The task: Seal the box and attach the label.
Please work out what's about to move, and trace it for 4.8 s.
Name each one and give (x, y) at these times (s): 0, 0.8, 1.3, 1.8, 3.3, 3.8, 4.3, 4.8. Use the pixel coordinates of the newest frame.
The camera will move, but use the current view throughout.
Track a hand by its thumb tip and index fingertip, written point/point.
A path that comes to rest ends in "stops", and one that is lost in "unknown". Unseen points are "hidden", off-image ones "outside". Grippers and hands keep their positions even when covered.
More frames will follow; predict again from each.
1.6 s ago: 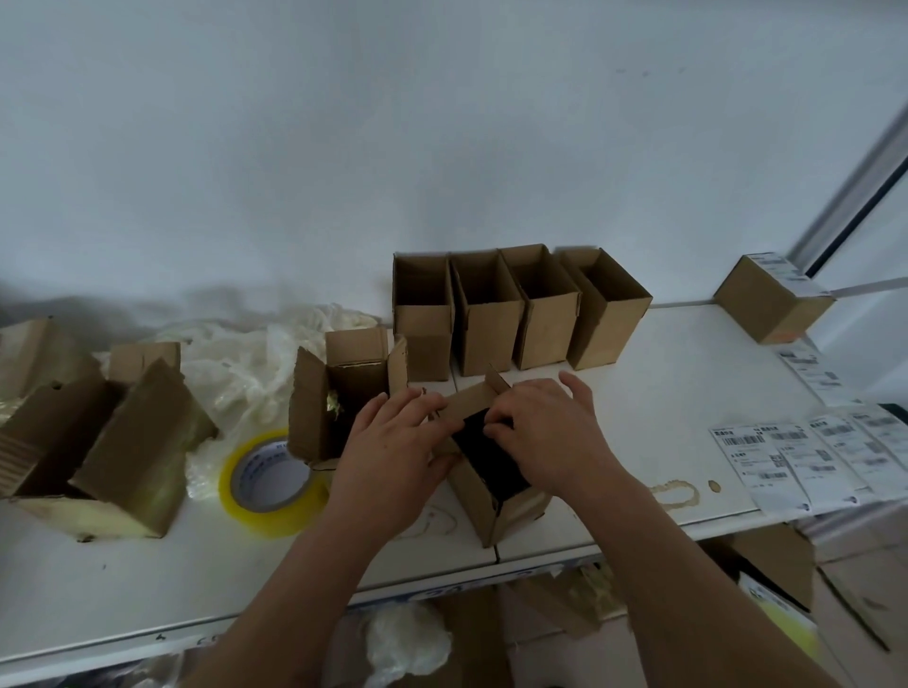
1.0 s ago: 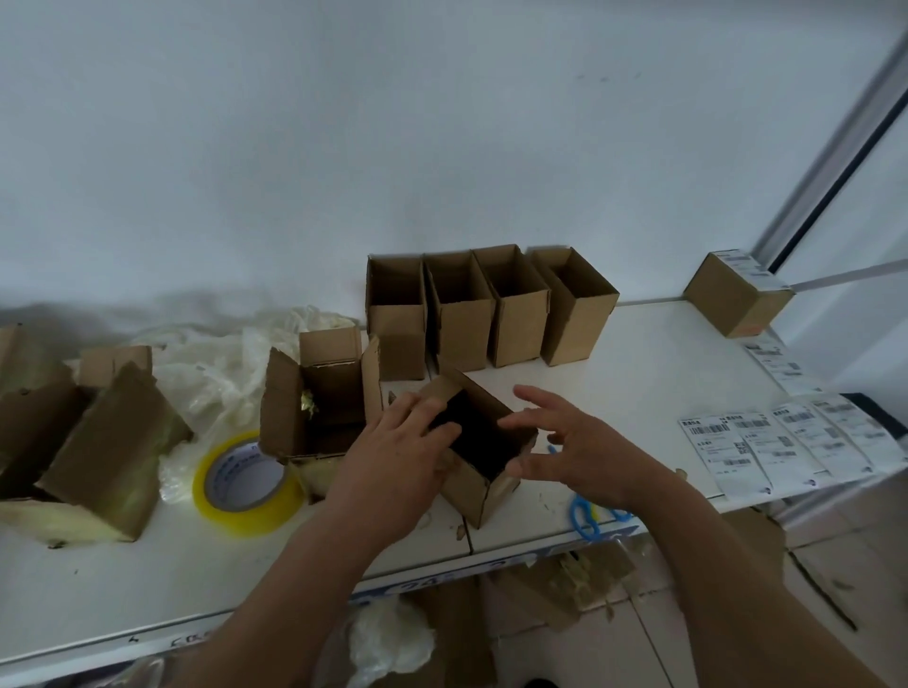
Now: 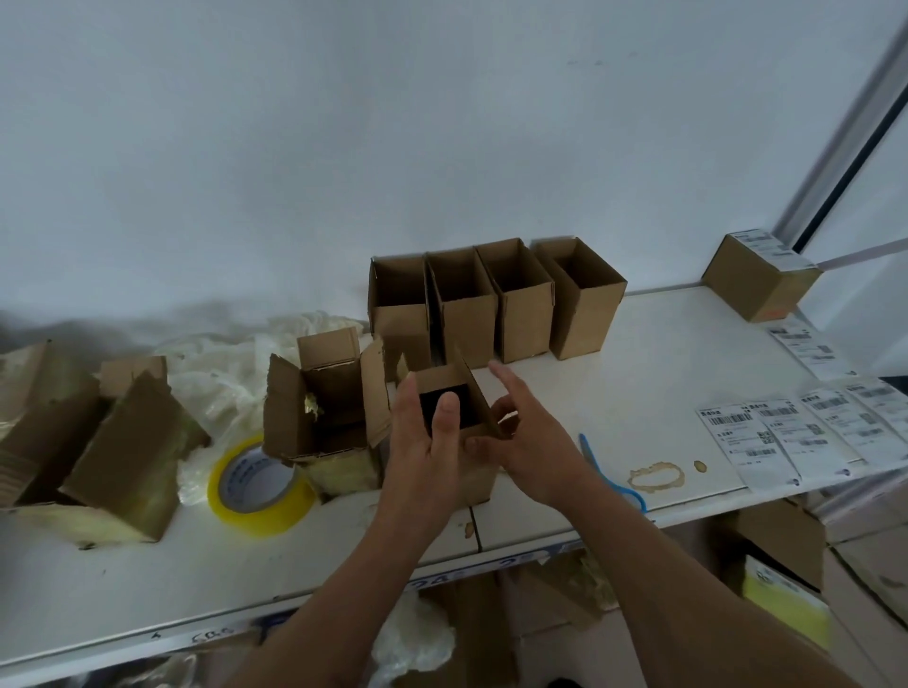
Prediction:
small brown cardboard box: (447, 433) (453, 469) (443, 467) (441, 457) (426, 464) stops
yellow tape roll: (263, 484) (263, 484) (263, 484) (263, 484) (231, 492) (283, 428) (440, 409) (484, 429)
left hand: (447, 392)/(417, 364) (426, 439)/(414, 392) (424, 436)/(391, 409) (419, 425)/(394, 396) (255, 531)/(249, 511) (307, 499)/(293, 460) (442, 352)/(443, 333) (450, 320)/(461, 333)
right hand: (467, 434)/(478, 371) (453, 487)/(459, 416) (456, 451)/(454, 435) (453, 439)/(472, 402) (332, 495)/(331, 464) (314, 454)/(303, 434) (450, 414)/(438, 409) (476, 369)/(477, 382)

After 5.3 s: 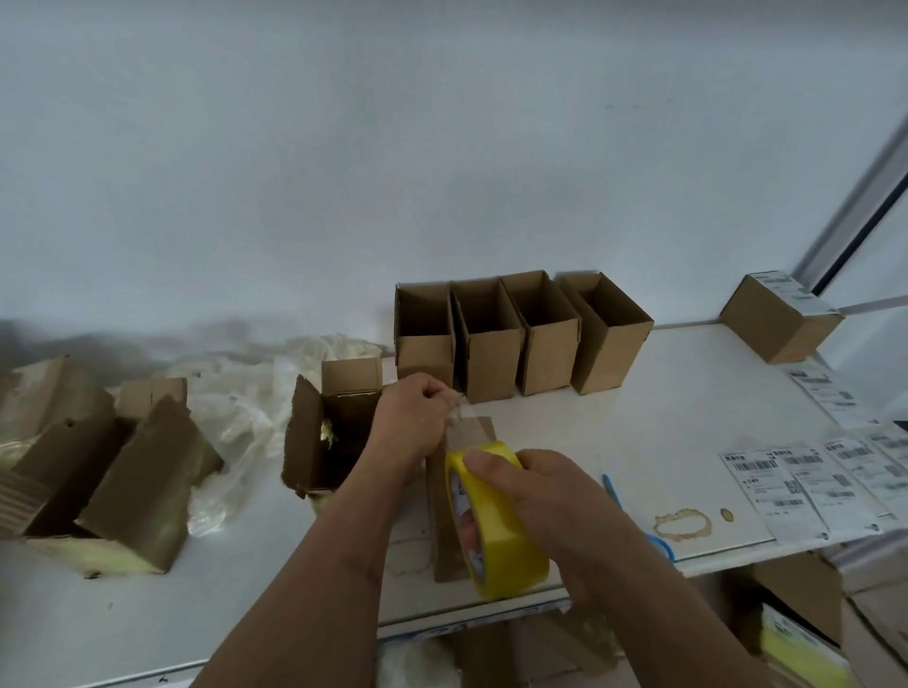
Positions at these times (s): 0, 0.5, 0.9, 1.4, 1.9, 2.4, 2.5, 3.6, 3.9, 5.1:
small brown cardboard box: (454, 499) (454, 499) (454, 499) (454, 505) (455, 510) (459, 511) (466, 499) (488, 527) (491, 527) (453, 493)
yellow tape roll: (497, 519) (483, 488) (483, 480) (479, 481) (482, 490) (506, 543) (512, 573) (528, 622) (533, 657) (470, 651)
worn open cardboard box: (338, 433) (338, 433) (338, 446) (312, 466) (292, 483) stops
left hand: (448, 386)/(458, 393) (453, 370)/(458, 379) (449, 393)/(455, 401) (446, 428)/(438, 427) (493, 428)/(479, 436) (505, 428)/(469, 443) (502, 425)/(466, 441) (523, 460)/(460, 426) (519, 461)/(462, 433) (492, 539)/(453, 433)
right hand: (468, 440)/(478, 465) (463, 423)/(476, 448) (459, 409)/(481, 436) (449, 407)/(473, 436) (452, 412)/(476, 433) (488, 468)/(498, 500) (488, 490)/(495, 529) (517, 534)/(517, 571) (515, 572)/(522, 604) (463, 590)/(464, 614)

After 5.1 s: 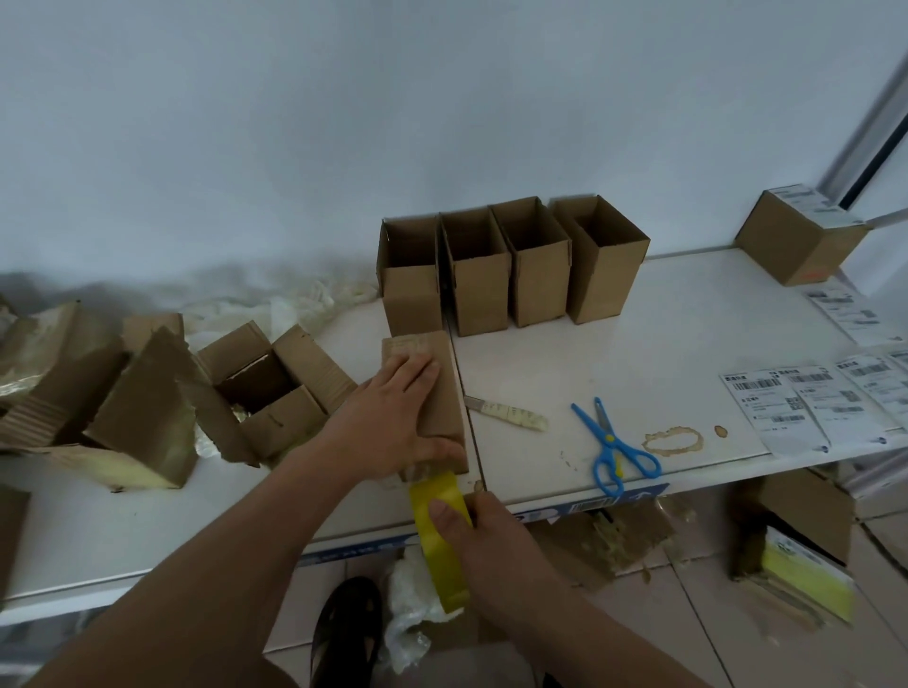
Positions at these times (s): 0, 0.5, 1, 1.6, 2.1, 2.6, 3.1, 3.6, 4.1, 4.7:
small brown cardboard box: (426, 401) (418, 399) (403, 392) (403, 392) (403, 392) (403, 392) (403, 392) (403, 392) (403, 392) (415, 380)
yellow tape roll: (441, 539) (443, 539) (448, 546) (458, 533) (457, 524) (457, 522) (458, 519) (456, 522) (449, 524) (405, 534)
pale utility knife: (506, 413) (506, 413) (506, 413) (506, 413) (493, 409) (497, 402) (467, 443) (507, 449) hidden hidden
left hand: (468, 446)/(436, 355) (465, 429)/(439, 359) (423, 449)/(400, 460) (434, 457)/(441, 459) (429, 448)/(435, 451) (429, 457)/(435, 455) (427, 457)/(435, 458) (429, 458)/(436, 459) (430, 455)/(440, 455) (391, 442)/(403, 450)
right hand: (437, 489)/(442, 512) (424, 487)/(432, 502) (425, 498)/(430, 518) (462, 433)/(470, 475) (493, 418)/(495, 389) (501, 403)/(496, 404) (464, 434)/(460, 443) (511, 441)/(507, 444) (435, 421)/(430, 373) (432, 411)/(425, 381)

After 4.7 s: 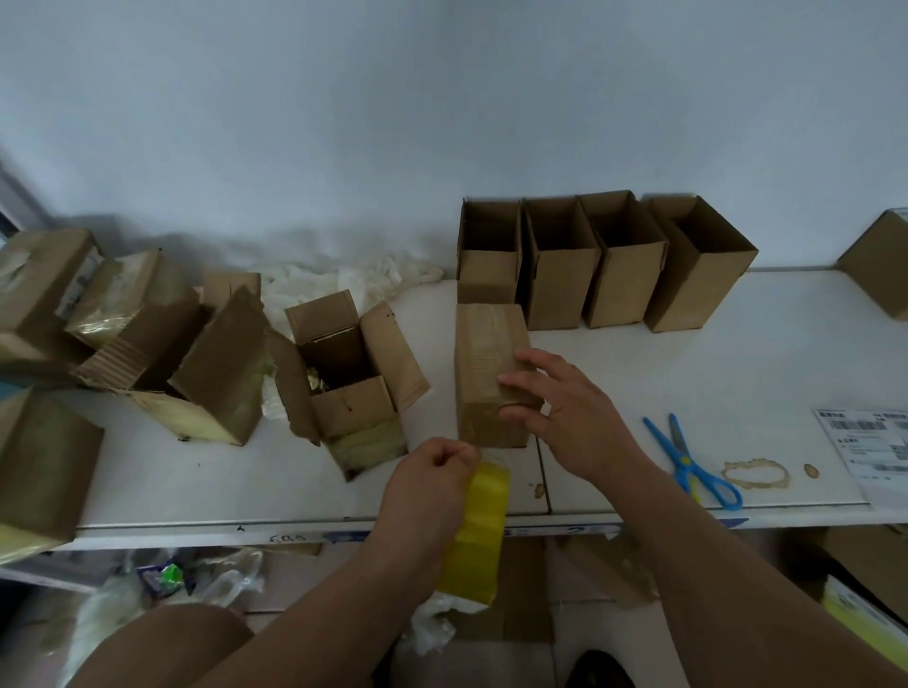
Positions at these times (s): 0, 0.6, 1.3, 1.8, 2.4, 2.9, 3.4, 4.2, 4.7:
yellow tape roll: (474, 532) (479, 485) (484, 481) (493, 479) (459, 487) (334, 501) (248, 447) (245, 462) (245, 462)
worn open cardboard box: (348, 383) (348, 383) (348, 383) (348, 383) (348, 383) (348, 383) (331, 361) (327, 367) (327, 367)
left hand: (466, 435)/(477, 445) (467, 422)/(482, 423) (482, 428)/(490, 420) (483, 430)/(496, 432) (471, 452)/(453, 419) (372, 504)/(355, 456) (283, 493)/(272, 458) (707, 442)/(704, 424) (827, 440)/(803, 428)
right hand: (505, 407)/(499, 375) (490, 444)/(493, 423) (492, 435)/(485, 445) (502, 436)/(500, 425) (472, 439)/(464, 449) (436, 442)/(424, 441) (401, 460)/(392, 451) (753, 451)/(737, 437) (898, 458)/outside

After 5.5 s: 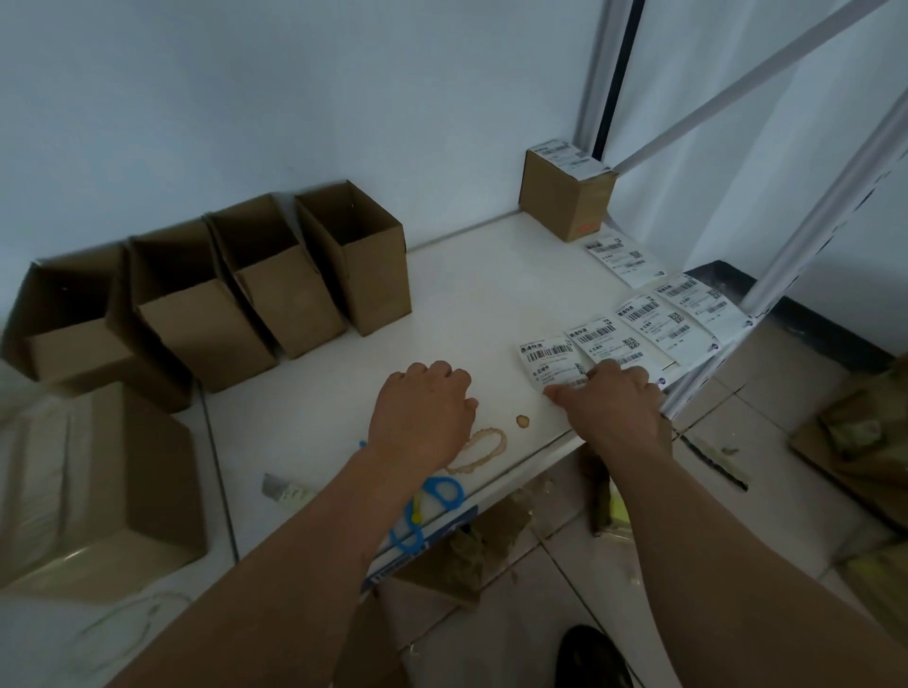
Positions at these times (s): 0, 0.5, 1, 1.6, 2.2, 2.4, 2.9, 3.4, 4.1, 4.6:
small brown cardboard box: (96, 489) (96, 489) (99, 501) (128, 494) (118, 519) (135, 530) (145, 525) (148, 522) (176, 511) (180, 513)
white shipping label: (555, 367) (472, 375) (230, 426) (58, 462) (72, 492) (72, 507) (83, 508) (92, 504) (105, 501) (110, 504)
left hand: (471, 388)/(459, 379) (380, 388)/(372, 366) (11, 418)/(10, 391) outside outside/(11, 469) outside/(26, 479) outside/(25, 491) outside/(33, 486) (21, 534)/(66, 500) (9, 539)/(73, 495)
right hand: (547, 382)/(594, 378) (489, 350)/(501, 353) (253, 398)/(263, 402) (86, 430)/(87, 432) (97, 456)/(98, 467) (117, 466)/(115, 480) (127, 477)/(141, 481) (79, 430)/(165, 411) (54, 431)/(133, 407) (43, 441)/(113, 406)

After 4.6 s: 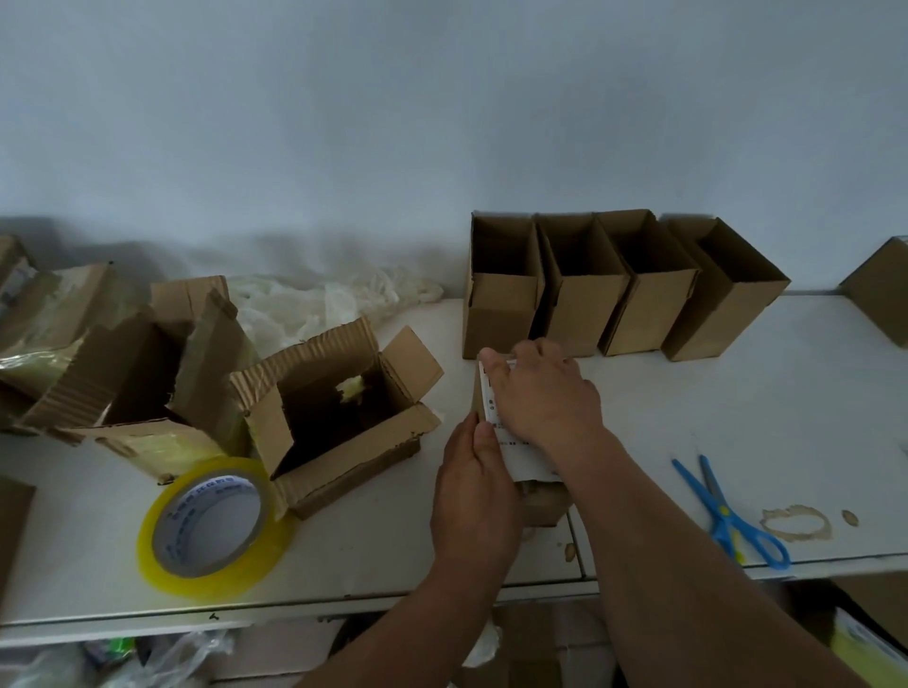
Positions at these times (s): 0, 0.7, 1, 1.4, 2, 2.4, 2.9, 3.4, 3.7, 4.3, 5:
small brown cardboard box: (522, 448) (523, 446) (526, 446) (525, 445) (530, 449) (539, 453) (575, 444) (866, 441) outside outside (902, 287)
white shipping label: (516, 423) (522, 420) (523, 421) (522, 419) (535, 421) (545, 425) (588, 416) outside outside outside outside
left hand: (478, 420)/(495, 404) (477, 420)/(501, 411) (476, 419)/(499, 407) (476, 418)/(499, 411) (481, 417)/(510, 414) (484, 424)/(510, 422) (500, 455)/(532, 455) (740, 423)/(772, 448) outside (879, 277)/(892, 302) (861, 289)/(871, 312)
right hand: (489, 356)/(510, 345) (516, 391)/(560, 361) (509, 364)/(559, 342) (500, 352)/(548, 328) (532, 409)/(547, 409) (542, 412)/(543, 422) (581, 402)/(575, 415) (861, 396)/(826, 417) outside outside outside

